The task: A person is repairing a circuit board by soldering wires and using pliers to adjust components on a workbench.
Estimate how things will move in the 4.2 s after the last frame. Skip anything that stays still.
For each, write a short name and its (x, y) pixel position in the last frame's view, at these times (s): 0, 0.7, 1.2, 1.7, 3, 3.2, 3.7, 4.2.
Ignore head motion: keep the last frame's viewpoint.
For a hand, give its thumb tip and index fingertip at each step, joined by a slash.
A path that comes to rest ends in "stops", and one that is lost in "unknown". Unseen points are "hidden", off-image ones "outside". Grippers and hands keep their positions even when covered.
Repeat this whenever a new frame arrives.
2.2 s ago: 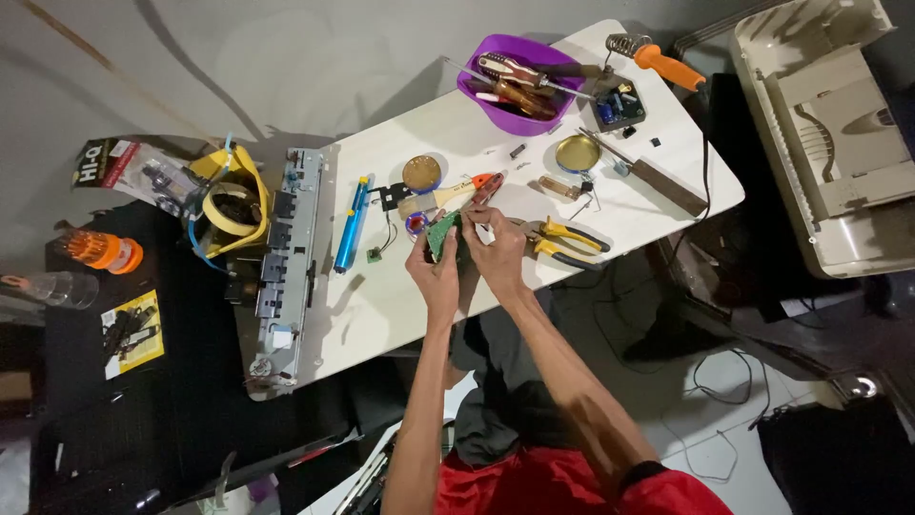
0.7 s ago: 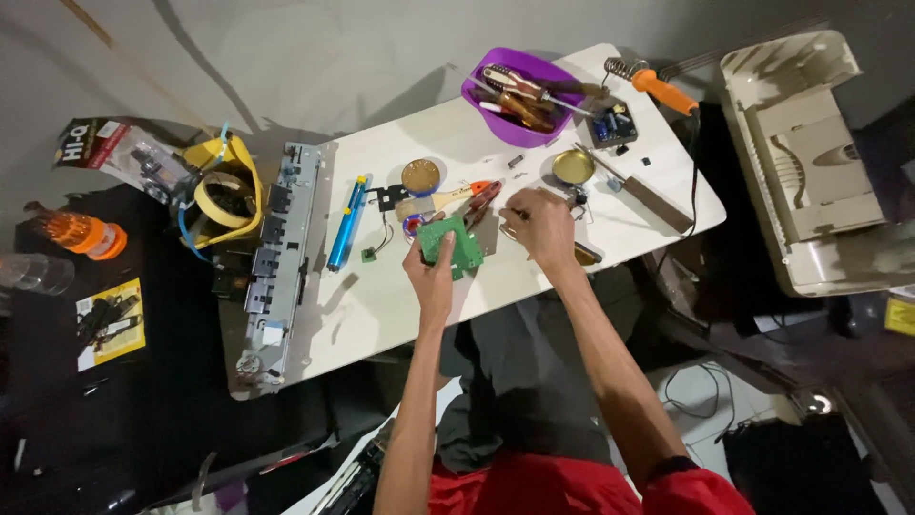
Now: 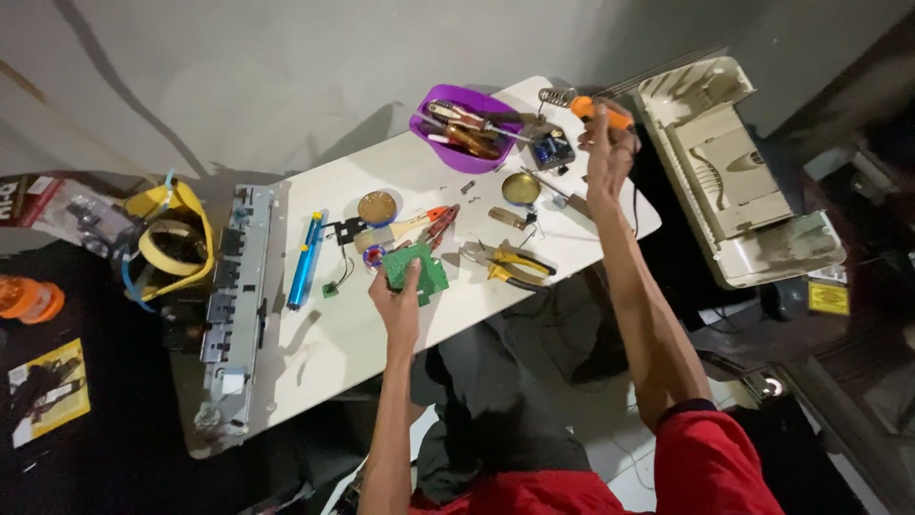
orange-handled soldering iron: (586, 107) (506, 252) (500, 266) (498, 264) (485, 279) stops
right hand: (603, 104)/(589, 124) (524, 252)/(515, 246) (515, 265)/(509, 265) (513, 263)/(508, 262) (485, 289)/(497, 281) stops

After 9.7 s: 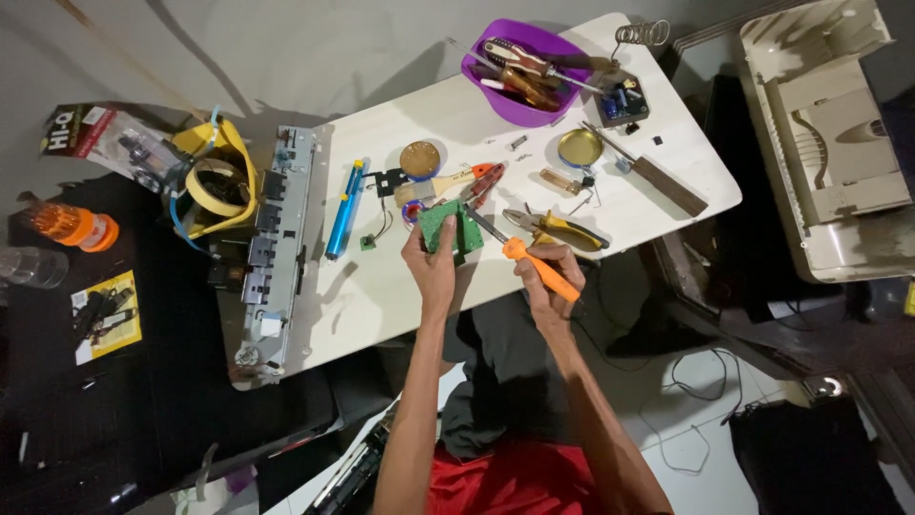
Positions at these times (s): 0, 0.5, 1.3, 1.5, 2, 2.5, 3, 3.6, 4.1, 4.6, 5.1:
green circuit board: (450, 229) (451, 229) (451, 230) (452, 230) (452, 229) (450, 230) (451, 233) (452, 231) (452, 230) (452, 233) (531, 263)
orange-handled soldering iron: (520, 253) (518, 253) (517, 254) (518, 255) (520, 252) (514, 254) (582, 254) (537, 264) (524, 257) (541, 246) (573, 256)
left hand: (454, 220)/(450, 216) (452, 219)/(451, 216) (454, 221)/(451, 214) (457, 221)/(451, 215) (456, 221)/(452, 217) (455, 221)/(449, 215) (454, 220)/(450, 216) (455, 220)/(452, 217) (459, 220)/(456, 219) (459, 220)/(453, 216) (516, 274)/(528, 255)
right hand: (522, 258)/(530, 253) (521, 257)/(529, 252) (517, 260)/(527, 255) (519, 262)/(529, 255) (518, 259)/(529, 249) (517, 260)/(523, 256) (588, 258)/(590, 258) (539, 271)/(550, 267) (525, 262)/(532, 255) (545, 260)/(546, 236) (531, 281)/(559, 265)

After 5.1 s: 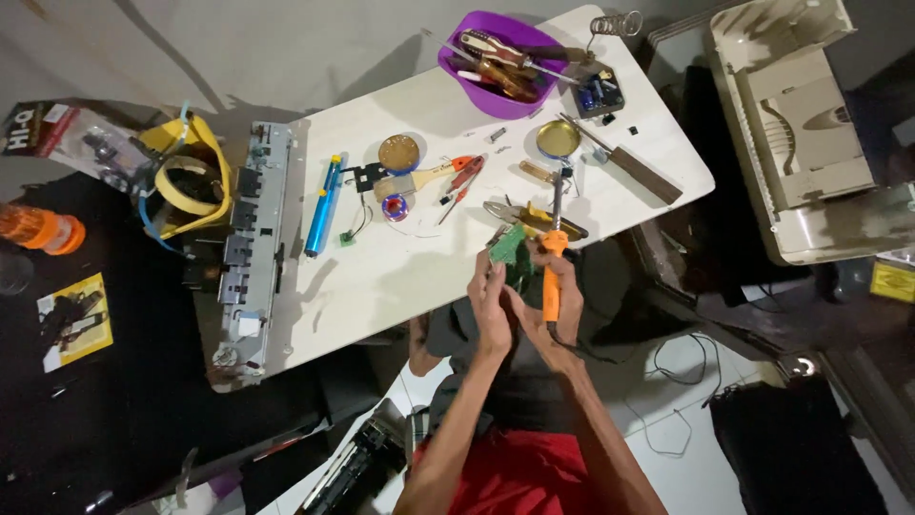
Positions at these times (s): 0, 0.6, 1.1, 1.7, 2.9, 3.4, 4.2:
green circuit board: (512, 255) (558, 249) (563, 246) (573, 248) (605, 267) (595, 272) (583, 274)
orange-handled soldering iron: (553, 246) (610, 238) (613, 236) (625, 239) (572, 219) (572, 221) (560, 223)
left hand: (498, 267)/(509, 247) (490, 190)/(500, 184) (495, 177)/(492, 181) (496, 176)/(495, 181) (582, 237)/(579, 228) (563, 239)/(557, 232) (556, 240)/(551, 239)
right hand: (513, 273)/(540, 256) (531, 270)/(582, 248) (527, 268)/(590, 235) (542, 269)/(601, 240) (654, 275)/(612, 248) (642, 284)/(601, 253) (632, 293)/(590, 260)

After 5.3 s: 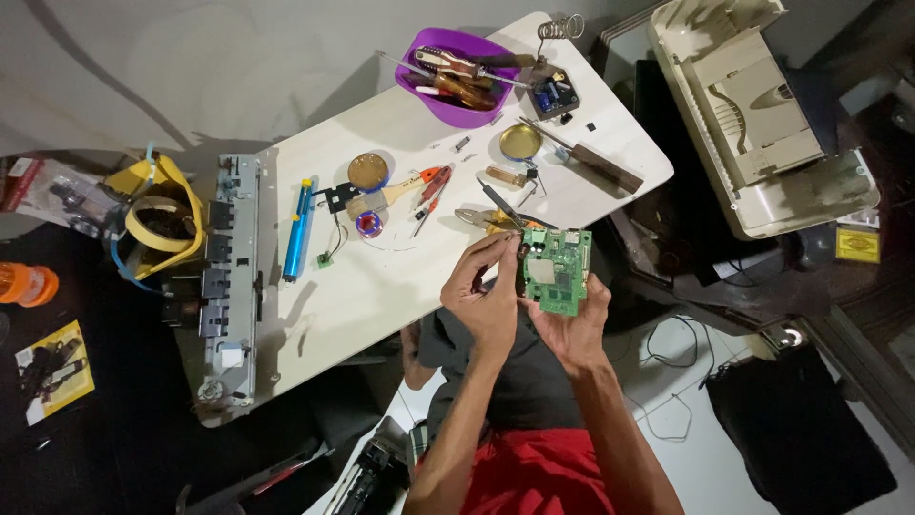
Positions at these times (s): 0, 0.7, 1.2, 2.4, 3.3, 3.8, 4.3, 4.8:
green circuit board: (555, 269) (514, 264) (487, 265) (440, 265) (431, 266) stops
orange-handled soldering iron: (520, 222) (560, 228) (532, 234) (471, 236) (450, 232) (448, 230) (483, 227) (504, 242)
left hand: (519, 239)/(509, 237) (493, 237)/(491, 227) (467, 238)/(468, 234) (429, 241)/(427, 243) (410, 247)/(409, 243) stops
right hand: (595, 273)/(557, 247) (528, 308)/(566, 256) (469, 298)/(511, 248) (430, 296)/(452, 252) (427, 295)/(436, 250) (423, 290)/(431, 243) (472, 245)/(484, 214) (517, 239)/(516, 236)

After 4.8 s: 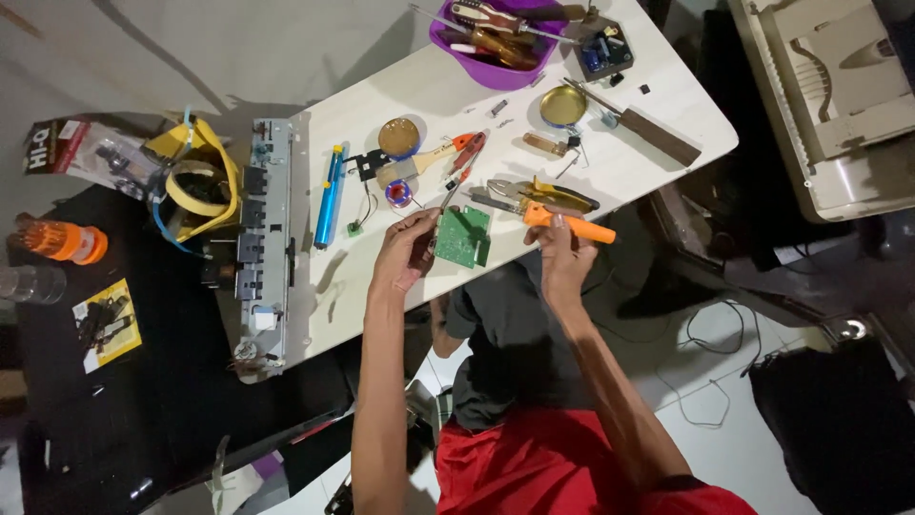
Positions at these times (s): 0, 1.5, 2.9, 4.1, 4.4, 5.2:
right hand: (557, 215)/(556, 212) (544, 214)/(537, 210) (539, 221)/(538, 219) (540, 224)/(540, 220) stops

